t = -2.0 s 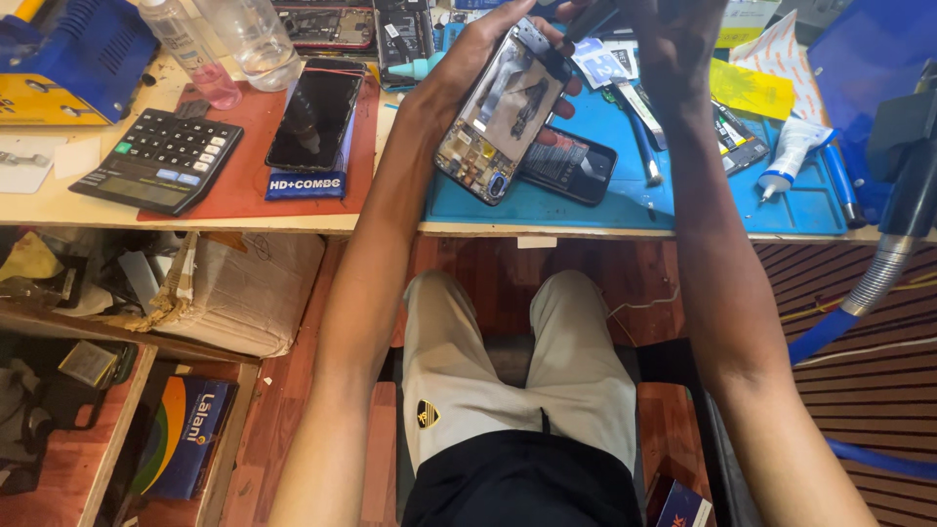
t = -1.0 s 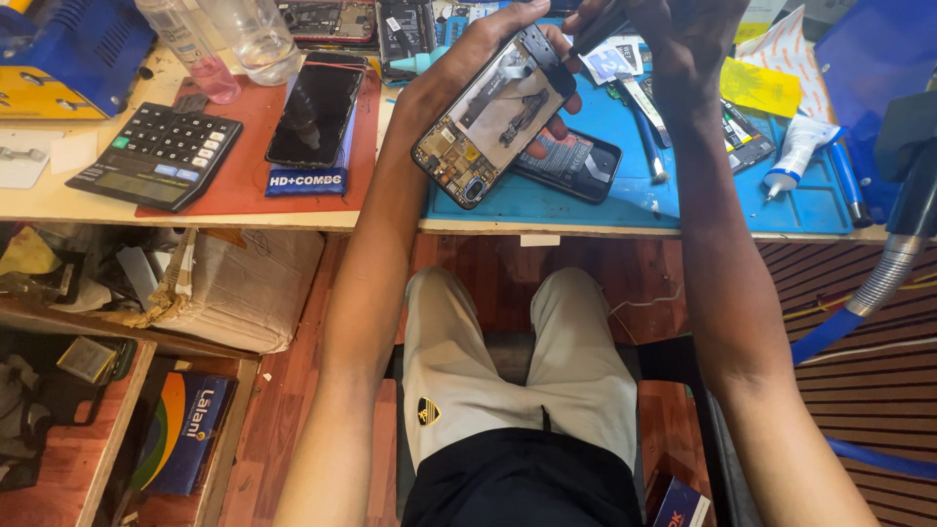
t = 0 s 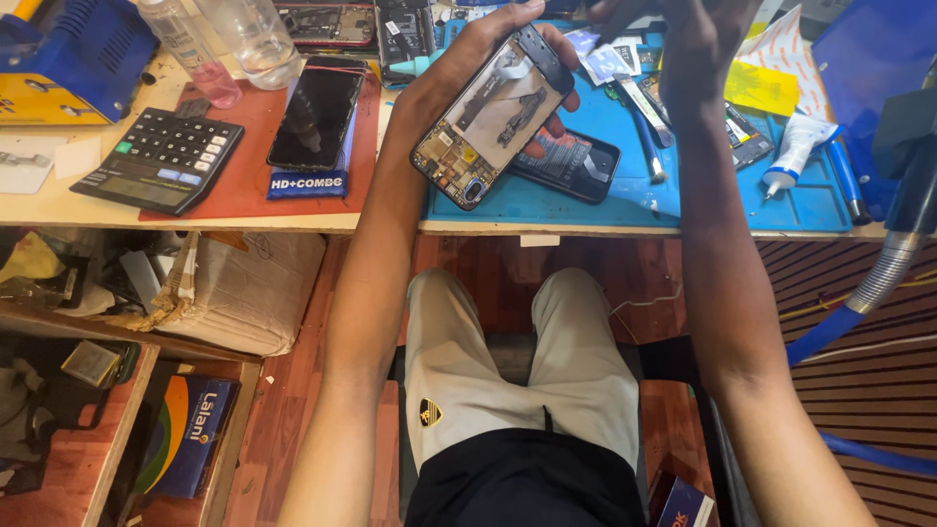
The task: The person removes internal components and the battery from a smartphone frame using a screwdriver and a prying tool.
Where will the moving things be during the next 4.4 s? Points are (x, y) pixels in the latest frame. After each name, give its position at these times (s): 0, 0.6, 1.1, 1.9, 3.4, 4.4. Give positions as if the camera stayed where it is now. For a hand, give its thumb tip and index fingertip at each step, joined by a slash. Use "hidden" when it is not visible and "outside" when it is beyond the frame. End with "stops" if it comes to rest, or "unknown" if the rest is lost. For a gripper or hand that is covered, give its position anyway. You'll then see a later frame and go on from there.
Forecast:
opened smartphone frame with exposed circuit board: (492, 116) (496, 116) (494, 117) (505, 114) (550, 120) (541, 124)
metal tweezers: (615, 25) (591, 101) (591, 130) stops
small black phone speaker cover: (545, 57) (543, 56) (541, 55) (523, 36) (529, 44) (524, 46)
left hand: (536, 7)/(570, 65) (524, 7)/(571, 60) (526, 9)/(569, 59) (531, 42)/(555, 33) (554, 78)/(574, 34) (551, 81)/(550, 26)
right hand: outside (585, 102)/(585, 72) (617, 94)/(634, 65) (635, 32)/(631, 25) (590, 39)/(584, 34) (589, 37)/(579, 28)

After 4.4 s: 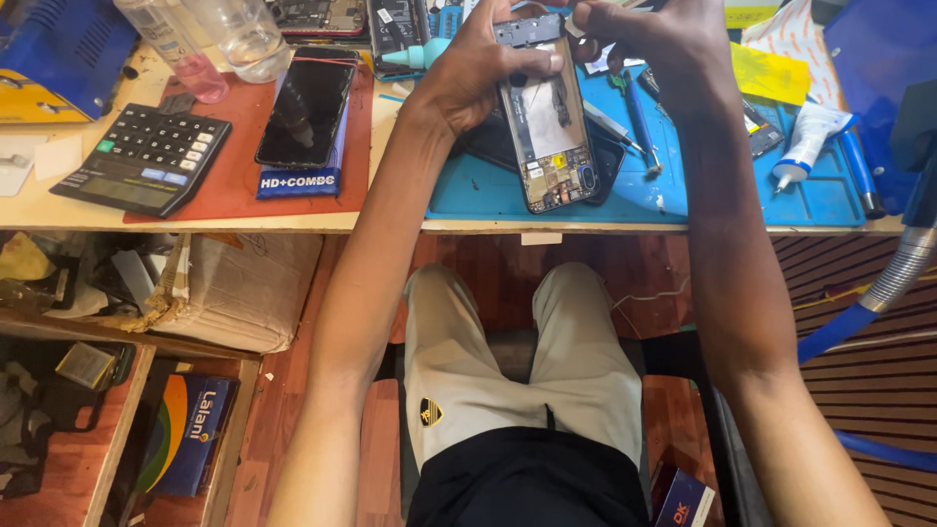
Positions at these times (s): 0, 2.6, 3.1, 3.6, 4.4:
opened smartphone frame with exposed circuit board: (546, 114) (526, 103) (519, 123) (518, 124) (501, 126)
left hand: (557, 67)/(557, 8) outside/(555, 19) outside/(556, 36) outside/(576, 40) outside/(570, 59)

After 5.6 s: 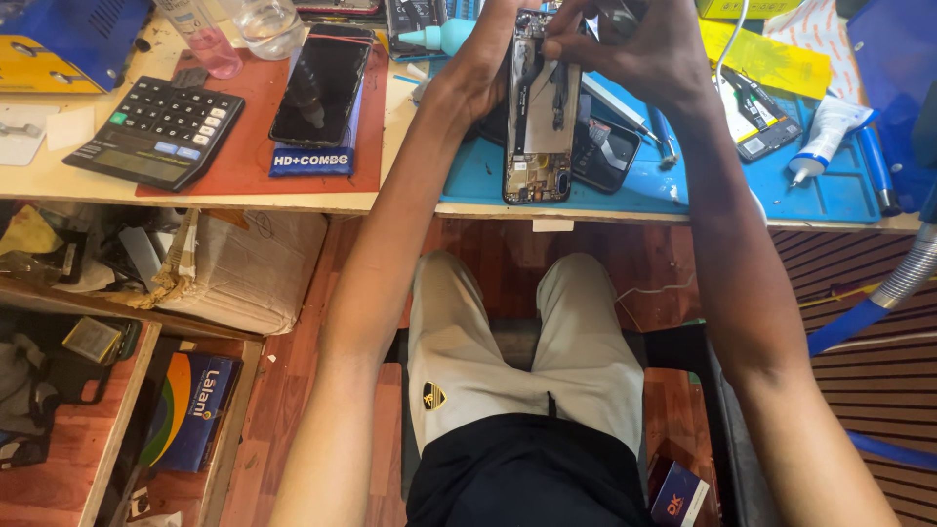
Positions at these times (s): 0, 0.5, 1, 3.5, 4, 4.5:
opened smartphone frame with exposed circuit board: (542, 108) (544, 106) (542, 106) (524, 101) (523, 105) (525, 97)
flat metal prying tool: hidden (606, 19) (601, 18) (607, 38) (592, 54) (634, 14)
right hand: (549, 50)/(558, 37) (549, 54)/(560, 37) (546, 52)/(556, 36) (576, 37)/(591, 6) (593, 38)/(579, 18) (606, 1)/outside

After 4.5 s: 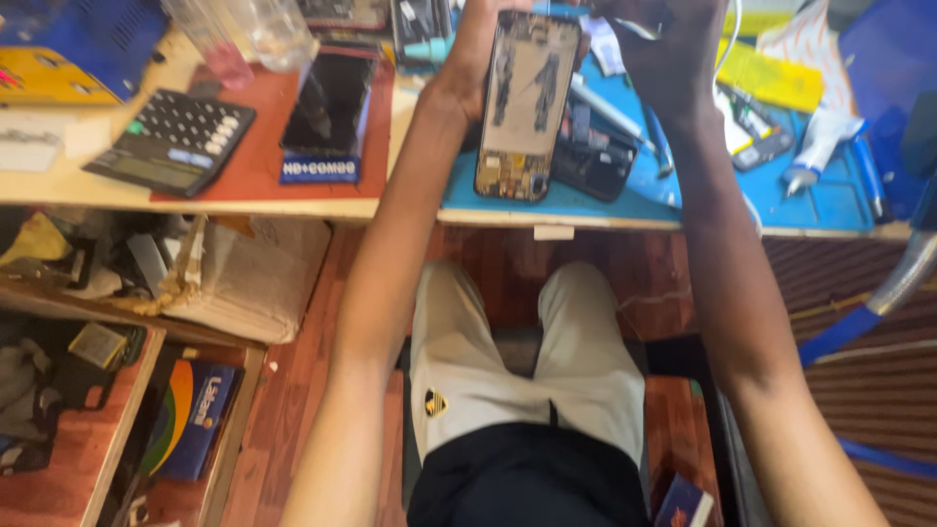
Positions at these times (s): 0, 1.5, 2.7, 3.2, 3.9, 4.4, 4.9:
opened smartphone frame with exposed circuit board: (527, 105) (560, 89) (547, 73) (562, 72) (565, 75) (563, 75) (558, 79)
flat metal prying tool: (632, 26) outside outside outside outside outside hidden
left hand: outside/(579, 45) outside/(629, 32) (578, 15)/outside (565, 19)/outside (570, 35)/outside (573, 33)/outside (573, 38)/outside
right hand: (605, 14)/outside (616, 3)/(606, 18) outside outside (630, 16)/outside (633, 7)/outside (613, 10)/outside

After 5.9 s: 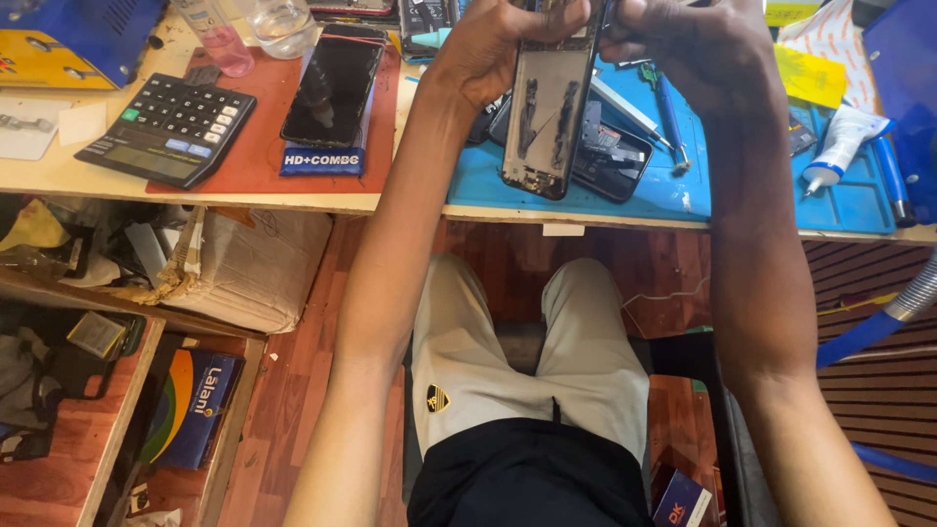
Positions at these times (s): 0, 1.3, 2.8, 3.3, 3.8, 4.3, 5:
opened smartphone frame with exposed circuit board: (552, 97) (534, 98) (542, 93) (544, 92) (530, 83) (528, 66) (526, 80)
left hand: (568, 25)/(571, 13) (573, 35)/(579, 11) (584, 37)/(562, 1) (574, 33)/(564, 2) (556, 19)/(551, 1) outside outside
right hand: (654, 11)/(640, 4) outside/(620, 0) (600, 28)/(599, 38) (610, 21)/(610, 34) (603, 16)/(603, 7) (593, 90)/(587, 76) (589, 87)/(589, 69)

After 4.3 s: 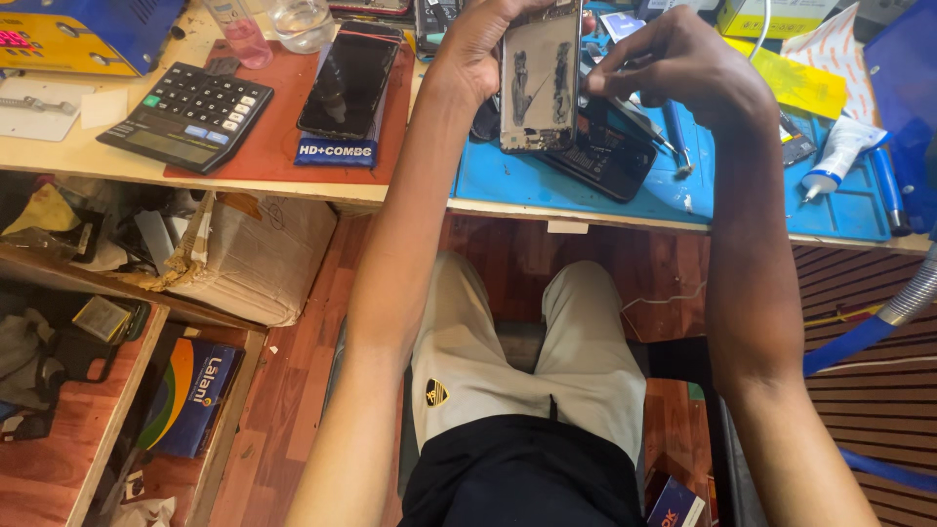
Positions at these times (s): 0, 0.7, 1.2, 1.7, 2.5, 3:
opened smartphone frame with exposed circuit board: (539, 66) (537, 79) (553, 73) (546, 68) (567, 69) (572, 63)
left hand: (556, 0)/outside outside outside (562, 16)/outside (573, 52)/outside (569, 51)/outside
right hand: (602, 91)/(597, 77) (598, 88)/(599, 70) (602, 34)/(612, 12) (679, 12)/(687, 11) outside/(674, 9) outside

